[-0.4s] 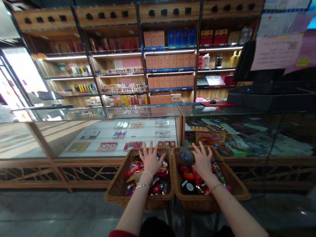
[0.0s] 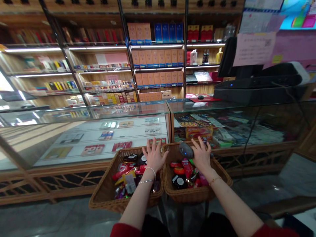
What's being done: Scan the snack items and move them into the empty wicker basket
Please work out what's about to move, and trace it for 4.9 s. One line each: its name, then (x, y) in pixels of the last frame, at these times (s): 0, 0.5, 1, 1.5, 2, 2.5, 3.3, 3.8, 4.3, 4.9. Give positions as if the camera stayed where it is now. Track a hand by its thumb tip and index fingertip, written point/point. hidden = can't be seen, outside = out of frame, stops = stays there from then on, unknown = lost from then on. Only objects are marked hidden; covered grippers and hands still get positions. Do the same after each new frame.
gray handheld barcode scanner: (186, 150) (199, 151) (203, 153) (205, 153) (204, 152) (204, 152) (203, 153) (201, 153) (189, 153) (187, 155)
bright pink snack packet: hidden hidden hidden hidden hidden hidden (191, 165) (177, 150) (174, 149) (173, 149)
left hand: (166, 152)/(160, 141) (182, 154)/(177, 142) (191, 157)/(184, 146) (205, 171)/(195, 161) (207, 183)/(199, 176) (193, 182)/(190, 168) (187, 168)/(188, 163) (172, 153)/(175, 146) (169, 153)/(171, 145) (170, 153)/(171, 146)
right hand: (195, 153)/(190, 150) (208, 156)/(203, 150) (213, 158)/(208, 152) (213, 159)/(209, 152) (212, 158)/(209, 152) (213, 159)/(209, 153) (211, 159)/(208, 153) (210, 158)/(205, 152) (199, 157)/(193, 153) (197, 158)/(191, 154)

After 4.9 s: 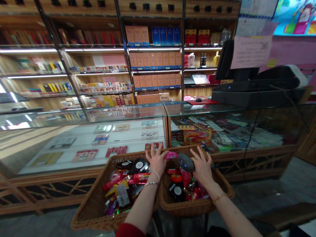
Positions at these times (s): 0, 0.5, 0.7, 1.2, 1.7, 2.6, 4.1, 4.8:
gray handheld barcode scanner: (186, 162) (186, 162) (186, 163) (186, 163) (186, 162) (187, 161) (173, 164) (172, 165)
bright pink snack packet: (170, 155) (171, 156) (170, 155) (171, 156) (171, 156) (170, 155) (147, 166) (131, 207)
left hand: (167, 160)/(168, 152) (167, 160)/(169, 152) (167, 160)/(169, 152) (165, 159)/(169, 153) (167, 160)/(169, 152) (167, 160)/(168, 152) (146, 166)/(146, 161) (142, 170)/(138, 155)
right hand: (196, 165)/(189, 161) (196, 166)/(189, 162) (196, 166)/(189, 162) (196, 165)/(189, 162) (196, 165)/(189, 162) (196, 165)/(190, 161) (183, 166)/(176, 161) (182, 167)/(176, 162)

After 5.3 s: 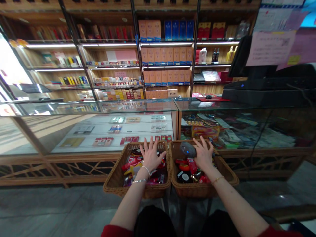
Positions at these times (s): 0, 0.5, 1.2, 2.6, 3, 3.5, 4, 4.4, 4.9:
gray handheld barcode scanner: (188, 150) (200, 149) (213, 150) (213, 149) (198, 149) (194, 153) stops
pale purple oval snack pack: hidden (208, 170) (208, 170) (199, 155) (183, 145) stops
left hand: (164, 152)/(157, 139) (185, 153)/(178, 138) (201, 160)/(193, 147) (197, 157)/(198, 152) (179, 148)/(181, 142) (177, 148)/(179, 143) stops
right hand: (196, 153)/(191, 149) (209, 154)/(204, 148) (222, 156)/(218, 152) (221, 155)/(217, 149) (208, 153)/(202, 148) (204, 156)/(198, 152) stops

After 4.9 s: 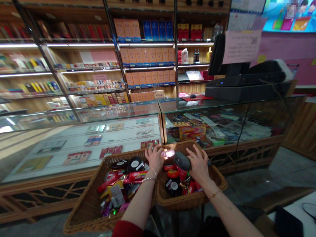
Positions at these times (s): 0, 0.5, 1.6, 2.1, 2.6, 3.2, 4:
gray handheld barcode scanner: (182, 161) (182, 161) (182, 161) (183, 159) (183, 159) (179, 159) (167, 160)
pale purple oval snack pack: (168, 153) (168, 154) (168, 154) (168, 153) (167, 152) (159, 153) (144, 160)
left hand: (163, 157)/(165, 151) (164, 157)/(165, 151) (164, 158)/(166, 151) (166, 158)/(165, 150) (165, 156)/(165, 149) (158, 158)/(157, 150) (144, 163)/(142, 157)
right hand: (192, 164)/(186, 160) (192, 164)/(186, 160) (192, 164)/(185, 159) (192, 163)/(186, 157) (191, 161)/(186, 157) (188, 160)/(183, 156) (177, 161)/(172, 157)

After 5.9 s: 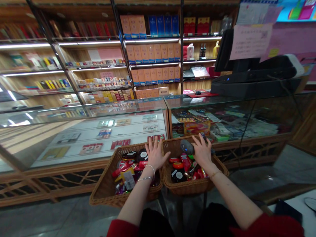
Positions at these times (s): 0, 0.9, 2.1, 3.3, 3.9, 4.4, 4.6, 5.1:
gray handheld barcode scanner: (187, 147) (191, 148) (191, 147) (182, 151) stops
round orange candy container: (178, 165) (178, 165) (177, 163) (170, 145) stops
left hand: (169, 152)/(161, 139) (185, 165)/(177, 157) (184, 168)/(175, 160) (169, 151)/(169, 139) stops
right hand: (195, 149)/(191, 145) (198, 147)/(195, 146) (199, 146)/(195, 145) (190, 153)/(185, 150) (190, 153)/(185, 151) (190, 153)/(185, 151) (191, 154)/(185, 151) (191, 152)/(186, 148)

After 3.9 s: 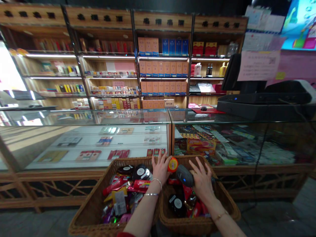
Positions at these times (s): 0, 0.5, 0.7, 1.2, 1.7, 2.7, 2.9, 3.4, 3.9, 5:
gray handheld barcode scanner: (185, 175) (185, 175) (185, 176) (186, 174) (187, 172) (186, 170) (185, 169) (179, 171) (175, 172) (175, 172)
round orange candy container: (172, 165) (173, 165) (173, 164) (173, 164) (172, 164) (169, 162) (167, 162) (161, 165) (153, 166) (111, 186)
left hand: (170, 172)/(172, 157) (170, 173)/(172, 157) (170, 172)/(172, 157) (171, 173)/(172, 157) (172, 173)/(171, 157) (170, 171)/(166, 156) (167, 171)/(164, 156) (161, 174)/(157, 159) (154, 175)/(148, 162) (137, 173)/(121, 163)
right hand: (194, 178)/(188, 174) (194, 177)/(188, 174) (195, 178)/(189, 174) (195, 176)/(189, 170) (197, 176)/(192, 169) (197, 174)/(191, 167) (195, 172)/(189, 167) (188, 173)/(183, 167) (184, 175)/(180, 168) (185, 176)/(180, 169)

